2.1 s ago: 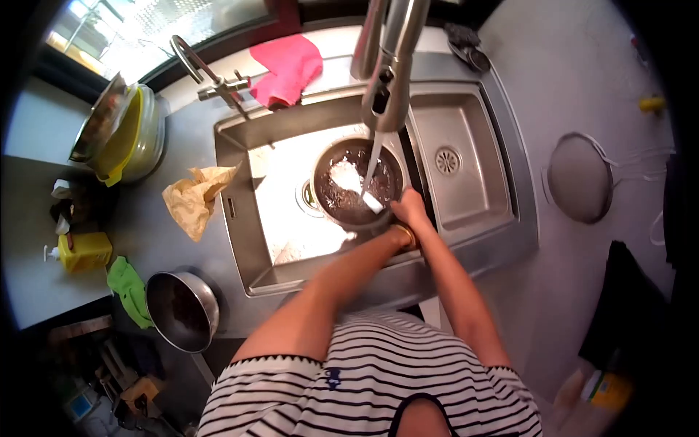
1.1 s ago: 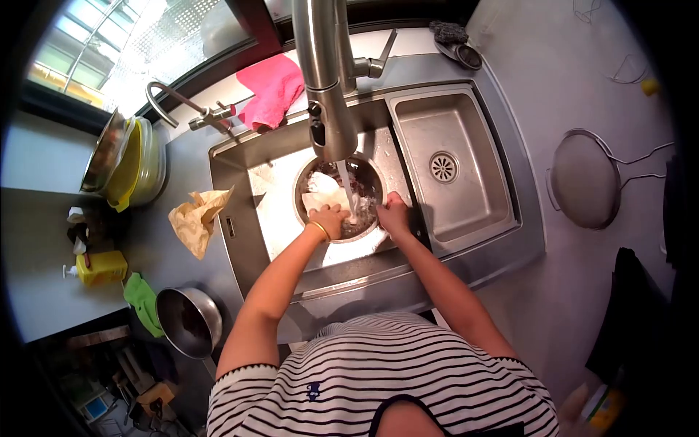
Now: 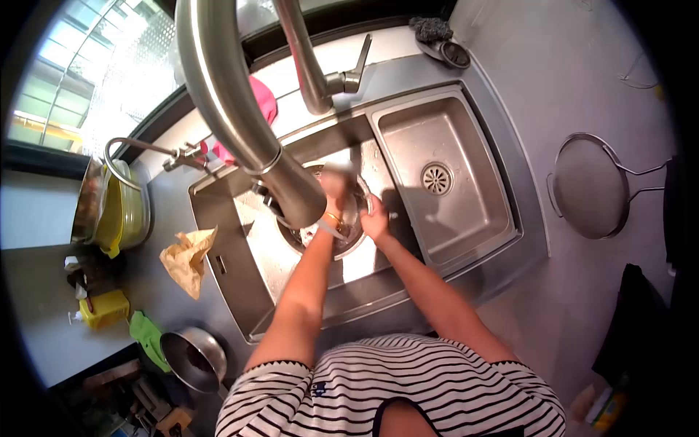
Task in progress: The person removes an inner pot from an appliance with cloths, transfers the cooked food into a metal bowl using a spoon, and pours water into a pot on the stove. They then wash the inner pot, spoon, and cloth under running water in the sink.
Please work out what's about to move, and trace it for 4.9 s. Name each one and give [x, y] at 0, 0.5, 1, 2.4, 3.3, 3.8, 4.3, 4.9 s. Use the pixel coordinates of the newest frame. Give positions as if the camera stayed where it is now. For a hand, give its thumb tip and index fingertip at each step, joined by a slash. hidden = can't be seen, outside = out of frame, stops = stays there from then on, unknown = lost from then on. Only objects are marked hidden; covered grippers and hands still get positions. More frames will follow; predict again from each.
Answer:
white plastic rice spoon: [322, 198] [322, 198] [322, 198] [322, 198] [322, 198] [322, 198] [325, 214] [334, 222]
pale beige dishcloth: [337, 180] [337, 175] [327, 191] [337, 227] [318, 208] [329, 201] [342, 240] [334, 232]
left hand: [356, 188]/[350, 178] [338, 179]/[332, 173] [347, 182]/[344, 179] [348, 241]/[345, 239] [329, 239]/[322, 235] [335, 204]/[324, 194] [339, 239]/[341, 234] [336, 235]/[333, 222]
right hand: [361, 205]/[367, 192] [366, 210]/[366, 194] [372, 206]/[370, 192] [372, 199]/[372, 181] [371, 198]/[368, 182] [372, 199]/[372, 184] [332, 217]/[319, 206] [338, 223]/[341, 224]

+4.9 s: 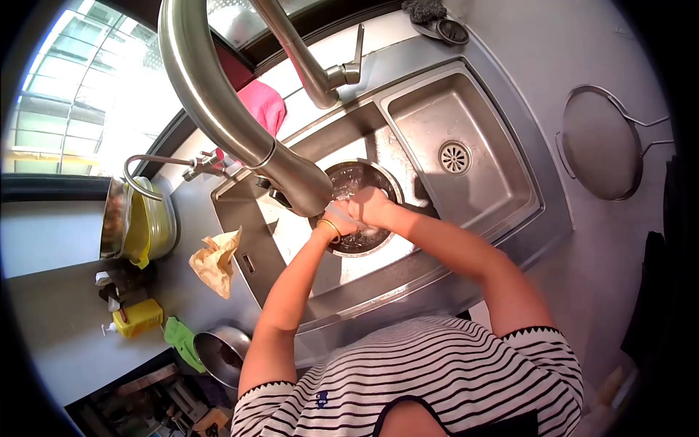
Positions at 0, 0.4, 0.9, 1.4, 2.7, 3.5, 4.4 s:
round metal inner pot: [358, 205] [358, 205] [358, 205] [358, 205] [358, 205] [358, 205] [328, 214]
white plastic rice spoon: [356, 212] [360, 218] [356, 251] [355, 231] [352, 242] [355, 231] hidden
pale beige dishcloth: [356, 222] [339, 219] [329, 206] [343, 213] [343, 226] [349, 222] [320, 205]
left hand: [358, 224]/[354, 212] [336, 202]/[342, 196] [322, 188]/[327, 187] [354, 214]/[333, 200] [350, 217]/[349, 214] [342, 207]/[339, 204] [343, 225]/[335, 218]
right hand: [359, 212]/[362, 213] [375, 225]/[379, 227] [373, 256]/[377, 264] [369, 256]/[362, 230] [371, 264]/[363, 251] [370, 260]/[367, 250] [364, 202]/[368, 190]

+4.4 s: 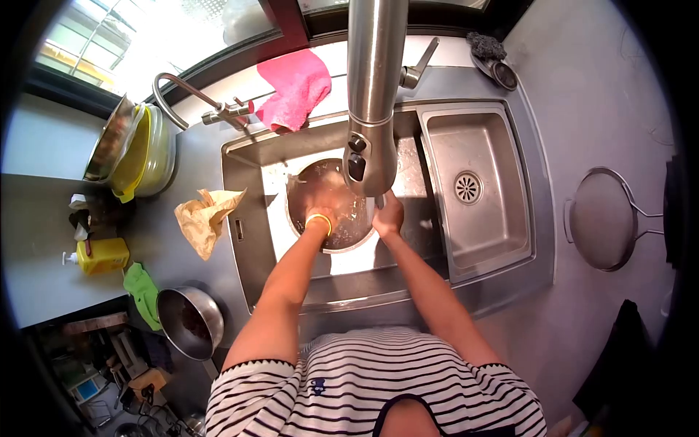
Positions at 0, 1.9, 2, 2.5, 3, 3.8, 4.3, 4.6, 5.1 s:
round metal inner pot: [333, 203] [369, 198] stops
white plastic rice spoon: hidden [427, 226] [428, 227] [443, 180] [482, 198] stops
pale beige dishcloth: [325, 192] [389, 202] [396, 192] [371, 215] [375, 219] [373, 215] [380, 214] [380, 215] [385, 210]
left hand: [343, 219]/[335, 209] [403, 212]/[397, 208] [406, 213]/[403, 205] [370, 217]/[353, 209] [382, 228]/[374, 218] [406, 270]/[402, 266] [391, 249]/[393, 242] [384, 205]/[375, 215] [385, 212]/[373, 208]
right hand: [374, 203]/[380, 192] [412, 202]/[416, 198] [410, 197]/[421, 190] [456, 213]/[463, 200] [385, 235]/[390, 206] [401, 205]/[375, 200] [396, 190]/[377, 191] [379, 198]/[367, 202] [402, 195]/[384, 202]

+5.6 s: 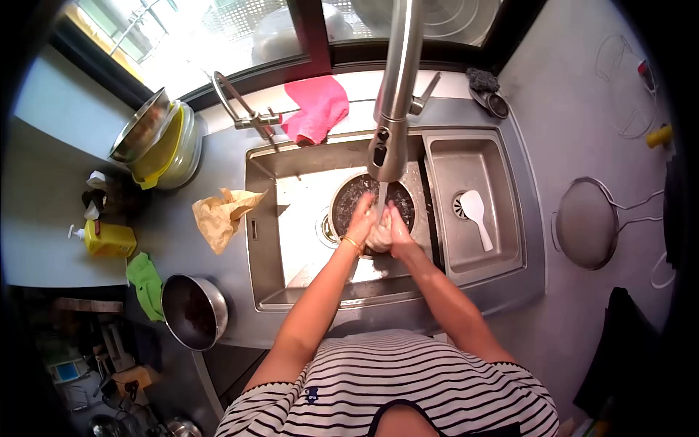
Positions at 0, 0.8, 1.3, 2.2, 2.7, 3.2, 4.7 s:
pale beige dishcloth: [379, 233] [356, 254] [340, 269] [437, 292] [293, 331] [464, 285] [525, 222]
left hand: [384, 208]/[378, 200] [336, 235]/[343, 234] [348, 261]/[350, 265] [466, 330]/[479, 302] [288, 331]/[285, 311] [485, 310]/[499, 290] [370, 267]/[357, 277]
right hand: [390, 202]/[372, 212] [323, 250]/[325, 249] [325, 295]/[326, 292] [497, 315]/[497, 299] [451, 311]/[446, 304] [510, 306]/[511, 302] [463, 125]/[471, 114]

